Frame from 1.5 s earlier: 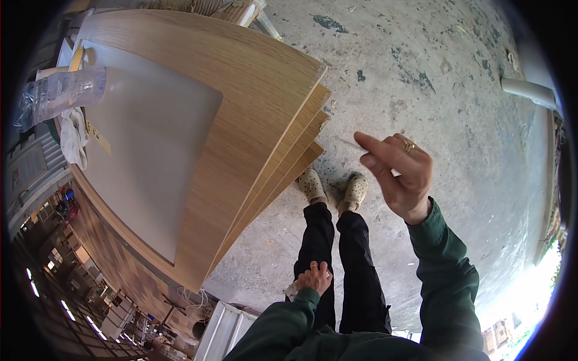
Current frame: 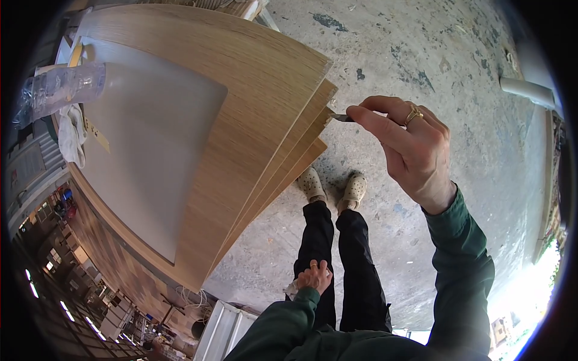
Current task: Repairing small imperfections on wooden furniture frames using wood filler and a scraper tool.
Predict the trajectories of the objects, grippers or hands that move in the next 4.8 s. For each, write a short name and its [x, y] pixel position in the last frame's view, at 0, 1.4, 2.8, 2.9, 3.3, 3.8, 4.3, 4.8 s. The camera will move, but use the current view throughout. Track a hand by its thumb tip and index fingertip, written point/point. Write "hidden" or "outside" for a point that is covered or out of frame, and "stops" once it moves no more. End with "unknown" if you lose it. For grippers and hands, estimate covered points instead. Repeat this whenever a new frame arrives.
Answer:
black scraper blade: [345, 118] [365, 135] [363, 145] [366, 136] [341, 117] [352, 155] [359, 135] [360, 127]
right hand: [387, 125]/[362, 114] [378, 148]/[355, 128] [376, 157]/[353, 138] [384, 148]/[360, 133] [381, 127]/[355, 116] [370, 155]/[350, 150] [379, 148]/[351, 130] [378, 133]/[354, 121]

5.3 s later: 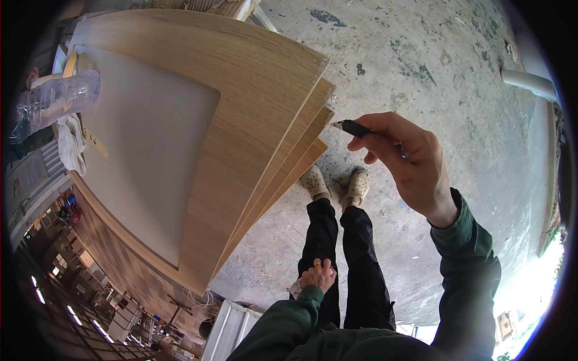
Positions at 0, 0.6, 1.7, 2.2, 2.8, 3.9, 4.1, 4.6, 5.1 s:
black scraper blade: [363, 132] [351, 125] [352, 118] [339, 116] [343, 131] [357, 94] [358, 88] [396, 127] [434, 230]
right hand: [371, 140]/[356, 129] [370, 142]/[353, 124] [374, 131]/[363, 119] [381, 117]/[359, 110] [376, 139]/[355, 127] [329, 110]/[340, 88] [338, 97]/[345, 83] [385, 132]/[384, 120] [422, 239]/[433, 231]

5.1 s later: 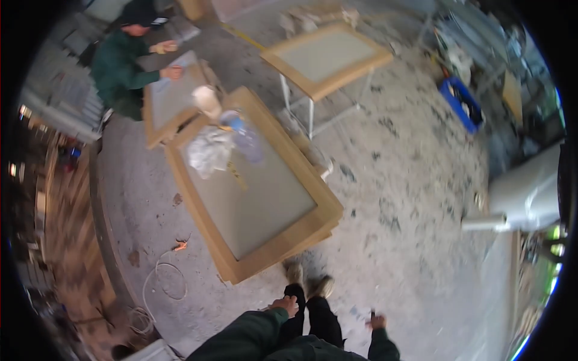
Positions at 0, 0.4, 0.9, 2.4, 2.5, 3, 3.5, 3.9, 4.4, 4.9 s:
black scraper blade: [373, 317] [407, 306] [416, 284] hidden hidden hidden [408, 51] [399, 35] [401, 17] [407, 12]
left hand: [298, 308]/[293, 301] [267, 310]/[260, 305] [243, 295]/[234, 290] [351, 216]/[349, 212] [351, 201]/[348, 197] [352, 129]/[338, 136] [358, 147]/[354, 149] [361, 129]/[360, 142] [352, 129]/[349, 143] [342, 138]/[339, 152]
right hand: [363, 322]/[372, 317] [406, 299]/[405, 305] [416, 283]/[412, 288] [458, 193]/[455, 202] [456, 198]/[454, 207] [447, 135]/[448, 144] [406, 49]/[410, 56] [398, 34]/[401, 38] [400, 16]/[403, 20] [406, 11]/[408, 15]

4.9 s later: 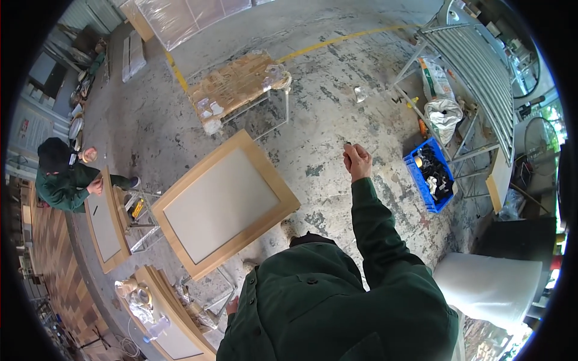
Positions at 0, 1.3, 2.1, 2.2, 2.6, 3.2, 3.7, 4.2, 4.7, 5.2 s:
black scraper blade: [348, 147] [373, 148] [379, 149] [384, 150] [396, 152] [394, 149] [386, 155] [389, 154] [350, 153] [281, 154]
small white wiping rag: hidden hidden hidden hidden hidden hidden hidden hidden [226, 275] [215, 284]
left hand: [236, 294]/[237, 299] [233, 302]/[235, 289] [237, 291]/[237, 287] [238, 290]/[237, 287] [241, 289]/[240, 290] [243, 291]/[241, 296] [236, 246]/[240, 247] [209, 267]/[220, 264] [203, 279]/[212, 269] [194, 284]/[198, 279]
right hand: [346, 145]/[348, 156] [362, 147]/[361, 150] [372, 152]/[370, 151] [376, 154]/[377, 152] [386, 156]/[387, 154] [381, 150]/[382, 152] [379, 159]/[382, 164] [384, 155]/[384, 160] [339, 135]/[341, 140] [285, 157]/[285, 158]

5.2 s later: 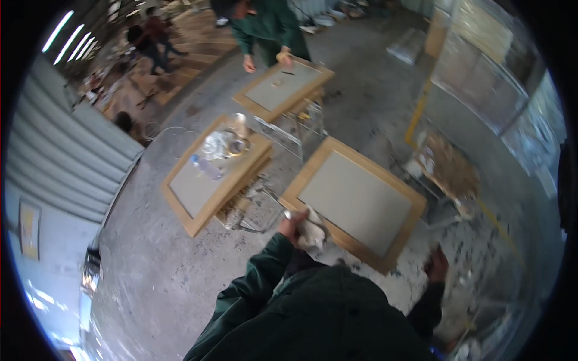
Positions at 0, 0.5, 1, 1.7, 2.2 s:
black scraper blade: [434, 247] [356, 224] [349, 227] [336, 235] [306, 150]
small white wiping rag: [311, 231] [340, 223] [338, 231] [317, 231] [233, 187]
left hand: [304, 211]/[308, 213] [331, 202]/[344, 203] [342, 219]/[349, 216] [313, 227]/[310, 223] [237, 184]/[236, 187]
right hand: [434, 252]/[432, 252] [357, 230]/[355, 229] [352, 231]/[351, 230] [346, 230]/[347, 231] [305, 148]/[303, 150]

